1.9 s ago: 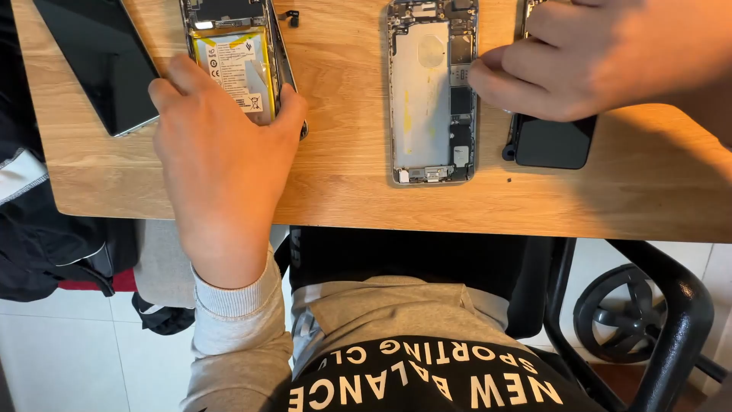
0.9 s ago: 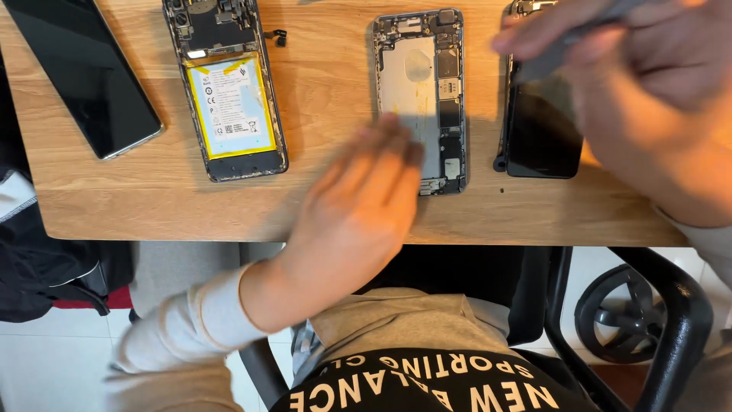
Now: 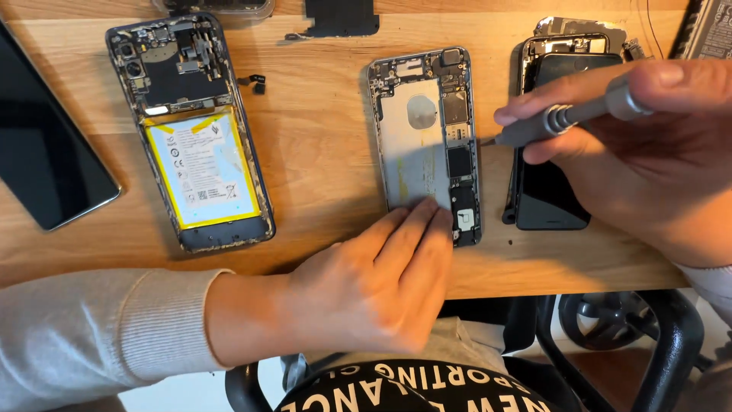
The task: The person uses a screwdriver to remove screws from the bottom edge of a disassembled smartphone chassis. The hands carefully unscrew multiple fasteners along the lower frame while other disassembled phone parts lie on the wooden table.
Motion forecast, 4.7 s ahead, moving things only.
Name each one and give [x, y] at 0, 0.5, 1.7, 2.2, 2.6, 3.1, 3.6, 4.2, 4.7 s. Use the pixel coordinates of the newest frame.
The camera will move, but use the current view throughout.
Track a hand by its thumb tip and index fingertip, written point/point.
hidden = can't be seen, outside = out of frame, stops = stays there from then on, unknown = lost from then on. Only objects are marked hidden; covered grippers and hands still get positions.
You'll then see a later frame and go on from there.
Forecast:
gray precision screwdriver: [578, 113] [567, 137] [573, 161] [569, 164] [574, 154] [570, 158] [574, 153] [565, 159] [568, 157]
silver phone chassis with empty battery bay: [426, 149] [437, 149] [440, 157] stops
left hand: [444, 264]/[442, 231] [456, 268]/[450, 242] [456, 287]/[455, 258] [467, 286]/[457, 260] [466, 287]/[462, 259] [466, 281]/[459, 261] [470, 273]/[460, 257] [477, 261]/[475, 253] [461, 246]/[474, 228]
right hand: [541, 134]/[636, 87] [530, 158]/[631, 109] [578, 171]/[548, 145] [539, 134]/[602, 113] [532, 174]/[634, 141] [551, 176]/[617, 157] [545, 147]/[619, 141] [620, 166]/[526, 154] [574, 151]/[557, 144]

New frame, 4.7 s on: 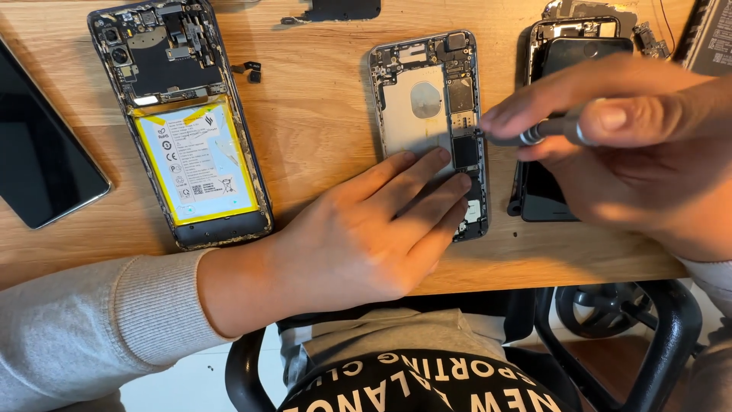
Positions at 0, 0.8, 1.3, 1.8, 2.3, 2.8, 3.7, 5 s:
gray precision screwdriver: [546, 130] [550, 120] [538, 130] [593, 110] [580, 144] [540, 175] [536, 162] [546, 142]
left hand: [446, 217]/[459, 201] [449, 222]/[456, 203] [451, 228]/[456, 199] [455, 213]/[450, 189] [443, 176]/[439, 170] [413, 148]/[419, 149] [445, 280]/[447, 265] [460, 264]/[454, 250]
right hand: [550, 124]/[534, 118] [546, 110]/[596, 86] [540, 121]/[593, 109] [541, 130]/[540, 112] [553, 170]/[545, 146] [583, 172]/[503, 172] [512, 182]/[577, 151] [536, 156]/[612, 111]

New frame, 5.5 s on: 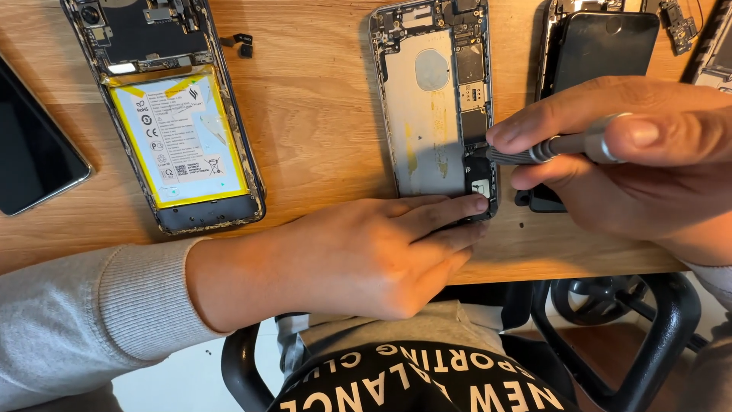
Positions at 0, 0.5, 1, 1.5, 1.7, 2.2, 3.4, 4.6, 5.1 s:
gray precision screwdriver: [558, 145] [561, 159] [552, 167] [538, 164] [535, 180] [535, 175] [550, 141] [548, 153] [554, 144]
left hand: [463, 258]/[457, 245] [450, 254]/[460, 243] [442, 251]/[456, 246] [451, 250]/[441, 254] [445, 246]/[447, 245] [452, 249]/[446, 251] [459, 253]/[444, 249] [460, 253]/[443, 249] [463, 256]/[451, 245]
right hand: [599, 135]/[537, 147] [612, 161]/[523, 153] [605, 171]/[515, 157] [509, 211]/[593, 165] [568, 195]/[495, 174] [560, 203]/[517, 173] [517, 130]/[573, 118] [557, 164]/[539, 116] [550, 161]/[565, 137]

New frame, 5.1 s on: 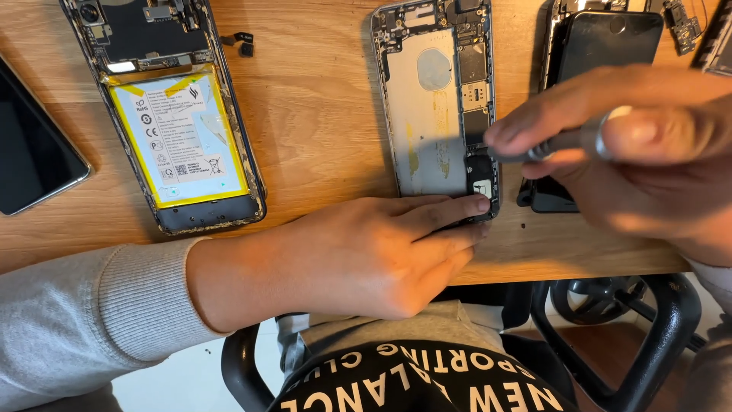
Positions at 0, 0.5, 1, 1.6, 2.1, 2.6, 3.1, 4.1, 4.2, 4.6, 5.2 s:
gray precision screwdriver: [557, 144] [547, 165] [546, 158] [545, 177] [559, 144] [565, 129] [624, 146] [585, 152] [584, 151] [589, 142] [597, 143]
silver phone chassis with empty battery bay: [435, 111] [444, 116] [444, 116] [444, 116] [449, 116] [441, 120] [439, 115] [414, 123] [413, 124] [413, 125] [427, 106]
left hand: [466, 256]/[453, 245] [486, 319]/[510, 307] outside [506, 294]/[474, 297] [436, 249]/[436, 264] [418, 181]/[461, 205] [485, 206]/[470, 193] [389, 121]/[374, 164] [387, 121]/[382, 143] [398, 212]/[390, 242] [450, 205]/[435, 195]
right hand: [553, 161]/[568, 137] [531, 136]/[612, 163] [513, 172]/[605, 151] [515, 201]/[573, 198] [552, 153]/[610, 120] [550, 159]/[647, 76] [562, 156]/[573, 155] [565, 153]/[668, 114] [561, 151]/[671, 116] [551, 154]/[635, 90] [548, 162]/[605, 112]

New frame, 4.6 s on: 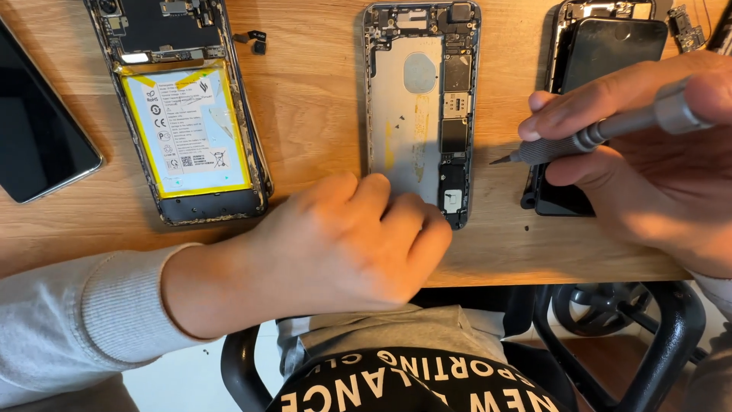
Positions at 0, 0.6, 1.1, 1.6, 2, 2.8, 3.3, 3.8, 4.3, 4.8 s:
gray precision screwdriver: [595, 135] [603, 137] [509, 191] [502, 197] [491, 208] [483, 212] [493, 224] [467, 227] [478, 225] [473, 225]
silver phone chassis with empty battery bay: [420, 116] [434, 97] [429, 106] [434, 104] stops
left hand: [403, 201]/[394, 232] [454, 196]/[440, 185] [384, 203]/[371, 225] [393, 181]/[394, 189] [393, 184]/[401, 186] [394, 181]/[404, 189] [396, 183]/[402, 187] [395, 185]/[410, 184] [402, 183]/[379, 201] [404, 183]/[390, 194]
right hand: [557, 149]/[642, 80] [553, 156]/[611, 104] [478, 209]/[566, 163] [482, 212]/[489, 214] [547, 209]/[475, 198] [478, 239]/[513, 217] [539, 251]/[465, 209] [447, 265]/[491, 241] [522, 241]/[450, 221] [513, 251]/[449, 215]

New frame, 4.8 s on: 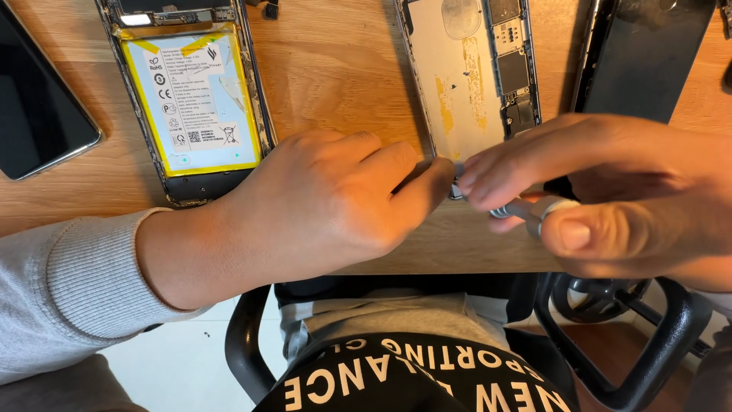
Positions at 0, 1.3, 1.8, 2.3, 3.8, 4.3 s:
left hand: [431, 162]/[416, 175] [425, 174]/[413, 188] [421, 169]/[420, 178] [418, 172]/[430, 176] [427, 168]/[410, 180] [404, 169]/[437, 169]
right hand: [566, 235]/[483, 196] [552, 246]/[458, 197] [571, 217]/[465, 203] [567, 207]/[481, 188] [567, 228]/[481, 212] [569, 227]/[519, 175]

